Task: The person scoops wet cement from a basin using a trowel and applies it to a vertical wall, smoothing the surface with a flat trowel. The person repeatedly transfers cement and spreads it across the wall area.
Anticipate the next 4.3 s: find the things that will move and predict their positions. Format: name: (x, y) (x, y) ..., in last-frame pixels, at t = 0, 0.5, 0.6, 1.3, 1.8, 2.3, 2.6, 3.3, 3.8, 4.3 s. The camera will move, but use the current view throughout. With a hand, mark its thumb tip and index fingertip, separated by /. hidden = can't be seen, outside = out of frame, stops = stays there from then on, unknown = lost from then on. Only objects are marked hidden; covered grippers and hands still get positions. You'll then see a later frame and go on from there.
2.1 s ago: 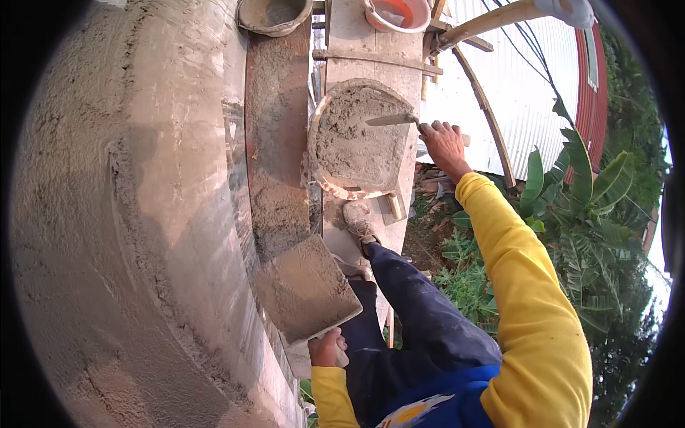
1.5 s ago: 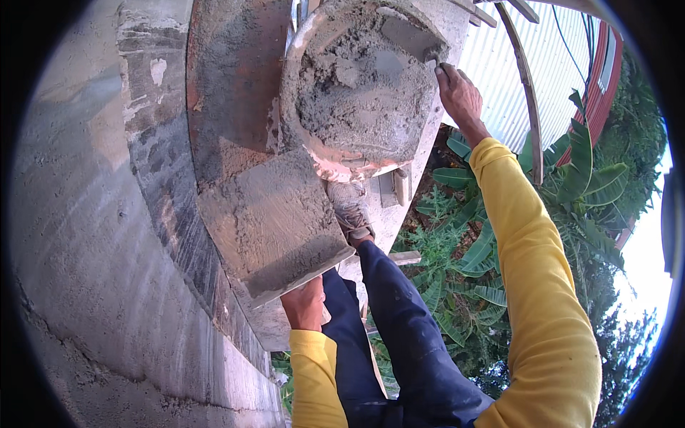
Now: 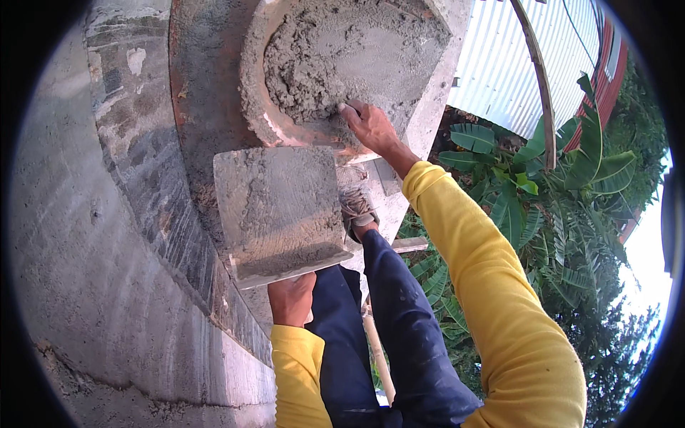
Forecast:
steel trowel with wooden handle: (334, 105) (314, 71) (336, 94) (324, 82) (369, 194) (327, 50) (321, 104) outside outside hidden
square mortar hawk: (280, 214) (270, 212) (266, 216) (265, 219) (321, 171) (262, 241) (268, 244) (278, 359) outside outside
left hand: (309, 268)/(300, 257) (301, 268)/(290, 255) (300, 266)/(289, 253) (300, 265)/(286, 253) (343, 259)/(327, 234) (293, 291)/(282, 273) (300, 287)/(286, 270) (360, 401)/(349, 375) outside outside
right hand: (342, 108)/(349, 114) (349, 111)/(356, 99) (368, 121)/(375, 117) (341, 102)/(348, 109) (420, 267)/(434, 236) (348, 71)/(355, 69) (345, 130)/(349, 128) outside outside unknown

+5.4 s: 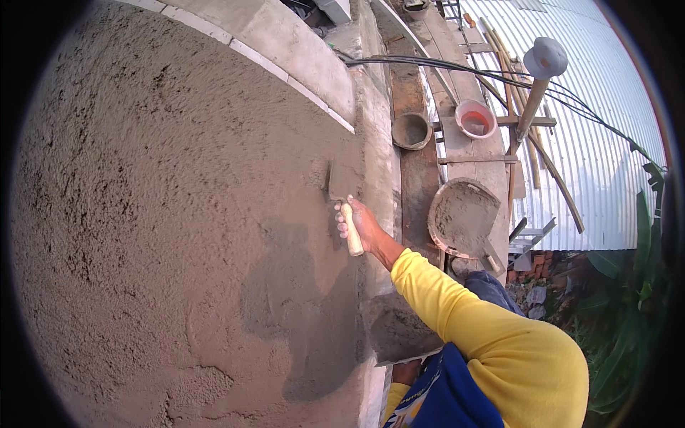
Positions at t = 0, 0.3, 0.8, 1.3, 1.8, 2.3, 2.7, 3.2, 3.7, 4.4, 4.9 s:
steel trowel with wooden handle: (340, 184) (302, 171) (347, 191) (328, 193) (353, 274) (433, 314) (406, 268) (392, 184) (364, 181) (368, 249) (349, 154)
square mortar hawk: (402, 330) (406, 327) (407, 313) (412, 317) (402, 303) (400, 300) (393, 313) (394, 342) (407, 336) (403, 346) (414, 333)
left hand: (421, 357)/(414, 349) (429, 351)/(421, 343) (430, 344)/(419, 334) (435, 342)/(425, 334) (420, 331)/(413, 320) (413, 338)/(412, 335) (407, 345)/(406, 336) (417, 367)/(415, 358) (425, 366)/(423, 357) (427, 368)/(424, 359) (436, 358)/(432, 349)
right hand: (347, 195)/(337, 209) (312, 183)/(307, 200) (361, 211)/(364, 213) (338, 204)/(332, 220) (382, 290)/(392, 278) (456, 325)/(464, 317) (428, 286)/(431, 296) (373, 210)/(386, 203) (378, 189)/(375, 204) (376, 261)/(371, 273) (353, 158)/(346, 169)

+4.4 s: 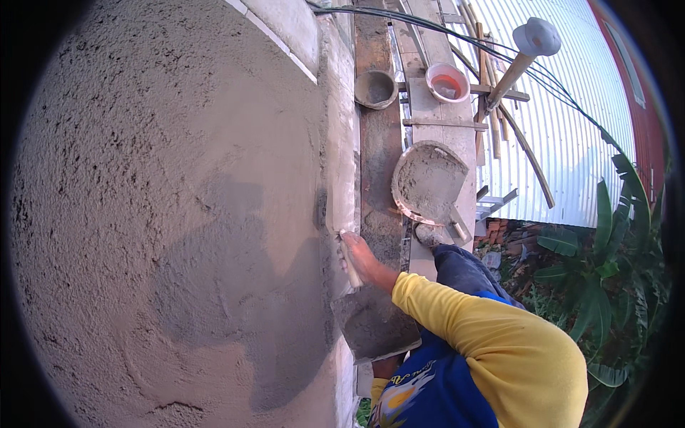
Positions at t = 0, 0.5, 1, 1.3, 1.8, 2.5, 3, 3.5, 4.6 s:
steel trowel with wooden handle: (334, 217) (314, 104) (327, 89) (319, 154) (331, 154) (378, 284) (400, 315) (357, 277) (310, 232)
square mortar hawk: (375, 323) (385, 309) (387, 302) (387, 306) (385, 321) (377, 331) (379, 308) (367, 311) (360, 353)
left hand: (402, 346)/(398, 336) (412, 336)/(407, 326) (417, 332)/(410, 322) (417, 334)/(409, 323) (410, 347)/(403, 337) (395, 355)/(386, 345) (398, 339)/(384, 323) (386, 341)/(383, 336) (377, 380)/(370, 372)
right hand: (344, 231)/(337, 245) (318, 108)/(310, 121) (333, 97)/(329, 114) (328, 161)/(327, 180) (342, 166)/(342, 182) (396, 305)/(404, 296) (422, 328)/(429, 316) (383, 302)/(387, 302) (321, 249)/(309, 258)

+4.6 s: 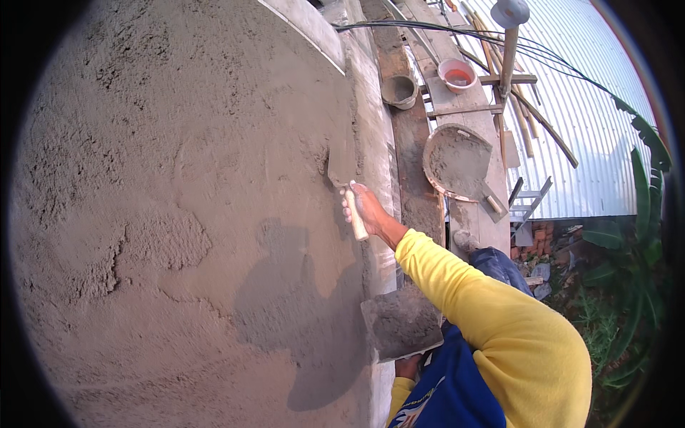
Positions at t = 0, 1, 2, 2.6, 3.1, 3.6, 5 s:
steel trowel with wooden handle: (341, 167) (332, 180) (372, 230) (427, 299) (389, 189) (313, 219) (333, 214)
square mortar hawk: (401, 323) (409, 312) (413, 295) (402, 277) (395, 309) (390, 337) (403, 322)
left hand: (420, 353)/(412, 347) (429, 341)/(422, 335) (434, 326)/(419, 316) (418, 318)/(413, 315) (409, 342)/(410, 347) (412, 365)/(409, 367) (420, 354)/(416, 352)
right hand: (351, 181)/(342, 193) (348, 197)/(353, 201) (393, 249)/(405, 250) (450, 305)/(462, 302) (395, 238)/(396, 238) (326, 261)/(332, 247) (343, 224)/(341, 239)

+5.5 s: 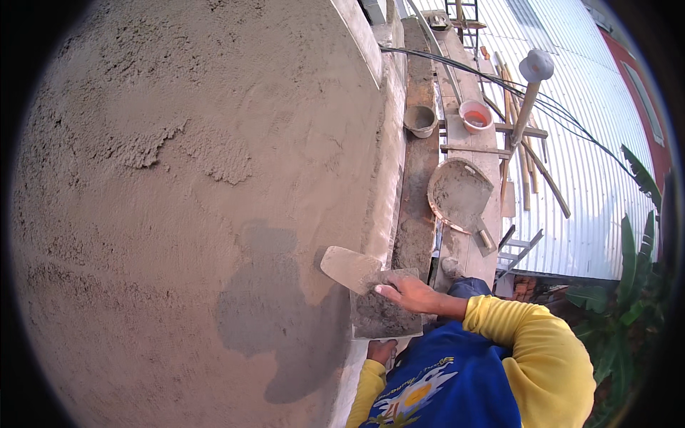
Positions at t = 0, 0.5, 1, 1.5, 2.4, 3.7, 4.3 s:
steel trowel with wooden handle: (354, 271) (429, 267) (381, 231) (374, 116) (248, 124) (296, 131) (273, 210)
square mortar hawk: (385, 310) (389, 272) (379, 273) (372, 305) (385, 297) (390, 281) (390, 278)
left hand: (396, 341)/(394, 345) (397, 316)/(393, 310) (392, 311)/(391, 311) (394, 336)/(386, 340) (404, 328)/(401, 333) (414, 315)/(406, 313) (413, 315)/(409, 313)
right hand: (379, 288)/(389, 284) (456, 281)/(462, 277) (406, 251)/(409, 264) (337, 153)/(363, 150) (266, 144)/(259, 168) (321, 147)/(319, 167) (297, 219)/(298, 206)

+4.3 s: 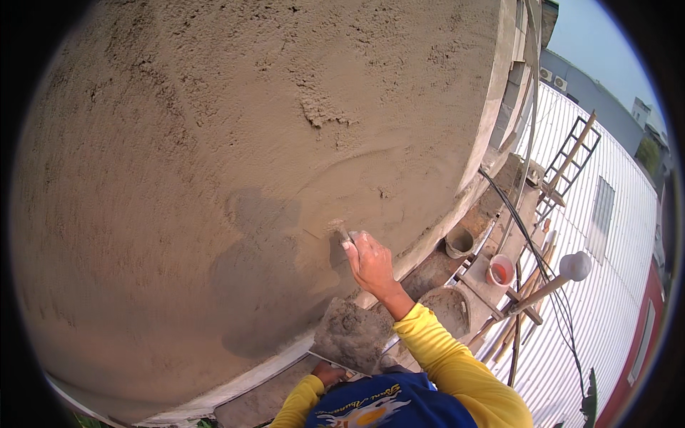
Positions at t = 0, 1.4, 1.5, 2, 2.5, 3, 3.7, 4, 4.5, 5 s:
steel trowel with wooden handle: (334, 223) (408, 318) (400, 316) (471, 201) (350, 216) (418, 172) (435, 181) (397, 172) (418, 181) (440, 175)
square mortar hawk: (351, 335) (396, 290) (394, 296) (352, 324) (342, 339) (354, 335) (358, 333) (348, 340) (352, 337) (365, 333)
left hand: (345, 373)/(342, 370) (379, 326)/(373, 326) (375, 328)/(367, 326) (337, 355)/(334, 354) (338, 370)/(331, 372) (345, 368)/(338, 368) (351, 366)/(340, 370) (342, 372)/(330, 373) (345, 370)/(333, 371) (365, 364)/(352, 364)
right hand: (346, 244)/(352, 236) (424, 332)/(428, 334) (414, 329)/(418, 331) (452, 228)/(448, 229) (356, 248)/(363, 240) (431, 199)/(433, 196) (437, 194)/(424, 200) (400, 195)/(388, 208) (422, 205)/(421, 210) (443, 196)/(438, 199)

